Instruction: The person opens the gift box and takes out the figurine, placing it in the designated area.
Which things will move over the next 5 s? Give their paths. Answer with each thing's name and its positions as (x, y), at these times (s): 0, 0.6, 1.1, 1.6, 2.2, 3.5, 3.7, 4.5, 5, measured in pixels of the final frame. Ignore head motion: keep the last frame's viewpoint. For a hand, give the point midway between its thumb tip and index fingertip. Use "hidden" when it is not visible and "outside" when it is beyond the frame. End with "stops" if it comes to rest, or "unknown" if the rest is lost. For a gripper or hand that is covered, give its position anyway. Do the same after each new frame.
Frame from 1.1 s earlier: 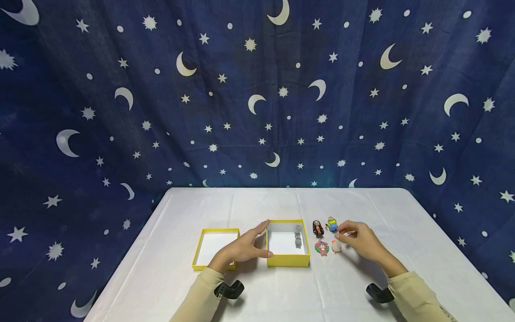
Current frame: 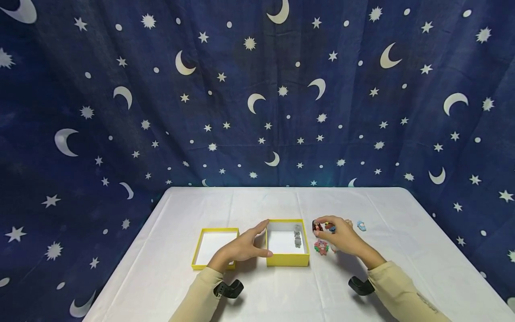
small gray Totoro figurine: (298, 241) (298, 241) (298, 241) (298, 241) (298, 241) (297, 243) (297, 242) (296, 241) (294, 227)
right hand: (316, 228) (307, 233) (299, 236) (298, 240) (299, 244) (300, 246) (298, 244) (297, 239) (295, 226)

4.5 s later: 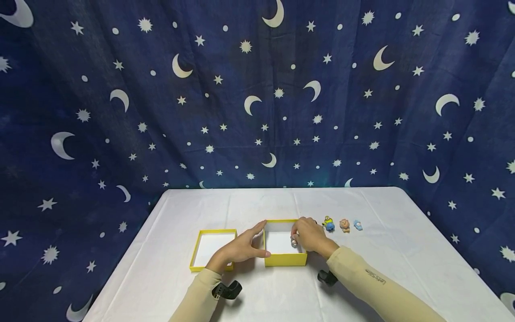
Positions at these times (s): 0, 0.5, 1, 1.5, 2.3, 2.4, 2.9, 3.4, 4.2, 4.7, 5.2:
small gray Totoro figurine: (294, 241) (292, 227) (297, 214) (300, 213) (305, 214) (305, 214) (310, 214) (318, 217) (329, 221) (338, 225) (343, 231)
right hand: (295, 239) (293, 226) (301, 211) (303, 208) (303, 214) (305, 211) (310, 213) (317, 215) (330, 221) (338, 224) (344, 230)

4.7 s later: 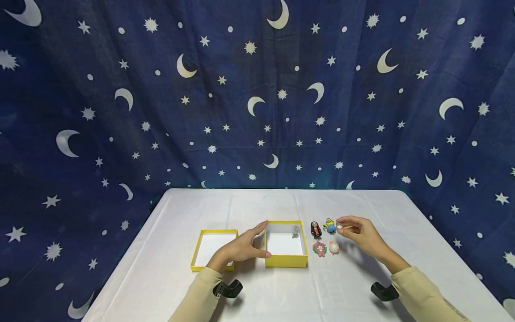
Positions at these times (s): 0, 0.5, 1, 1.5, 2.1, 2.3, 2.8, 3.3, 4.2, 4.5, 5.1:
small gray Totoro figurine: (340, 227) (345, 234) (348, 240) (348, 245) stops
right hand: (340, 227) (346, 232) (349, 239) (349, 245) (348, 248) (348, 248) (348, 249) (348, 249) (345, 232) (340, 229) (324, 226)

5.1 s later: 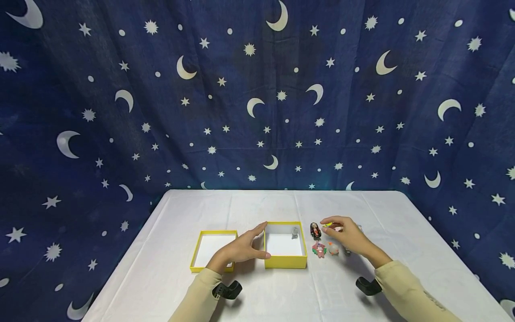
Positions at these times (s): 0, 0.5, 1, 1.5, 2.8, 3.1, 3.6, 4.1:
small gray and white Totoro figurine: (295, 233) (295, 233) (295, 233) (295, 233) (292, 234) (291, 227) (294, 219) (301, 217)
right hand: (324, 227) (310, 227) (300, 232) (296, 237) (294, 234) (293, 226) (296, 218) (301, 215)

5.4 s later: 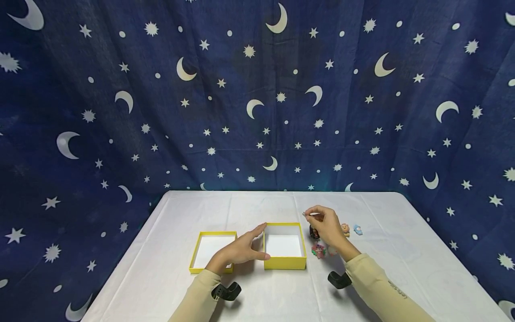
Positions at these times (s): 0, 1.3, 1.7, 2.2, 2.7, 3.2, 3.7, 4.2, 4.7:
small gray and white Totoro figurine: (307, 215) (314, 214) (317, 216) (320, 218) (325, 222) (330, 226) (337, 228) (344, 232) (352, 235)
right hand: (308, 217) (317, 213) (316, 216) (319, 220) (324, 224) (329, 227) (336, 229) (344, 232) (352, 237)

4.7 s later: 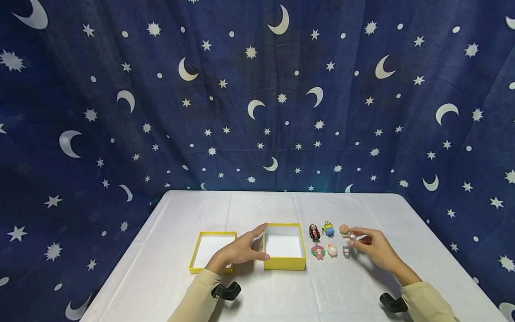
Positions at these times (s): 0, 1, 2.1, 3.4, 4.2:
small gray and white Totoro figurine: (352, 236) (361, 245) (359, 251) stops
right hand: (352, 238) (362, 248) (359, 253) (359, 254) (360, 242)

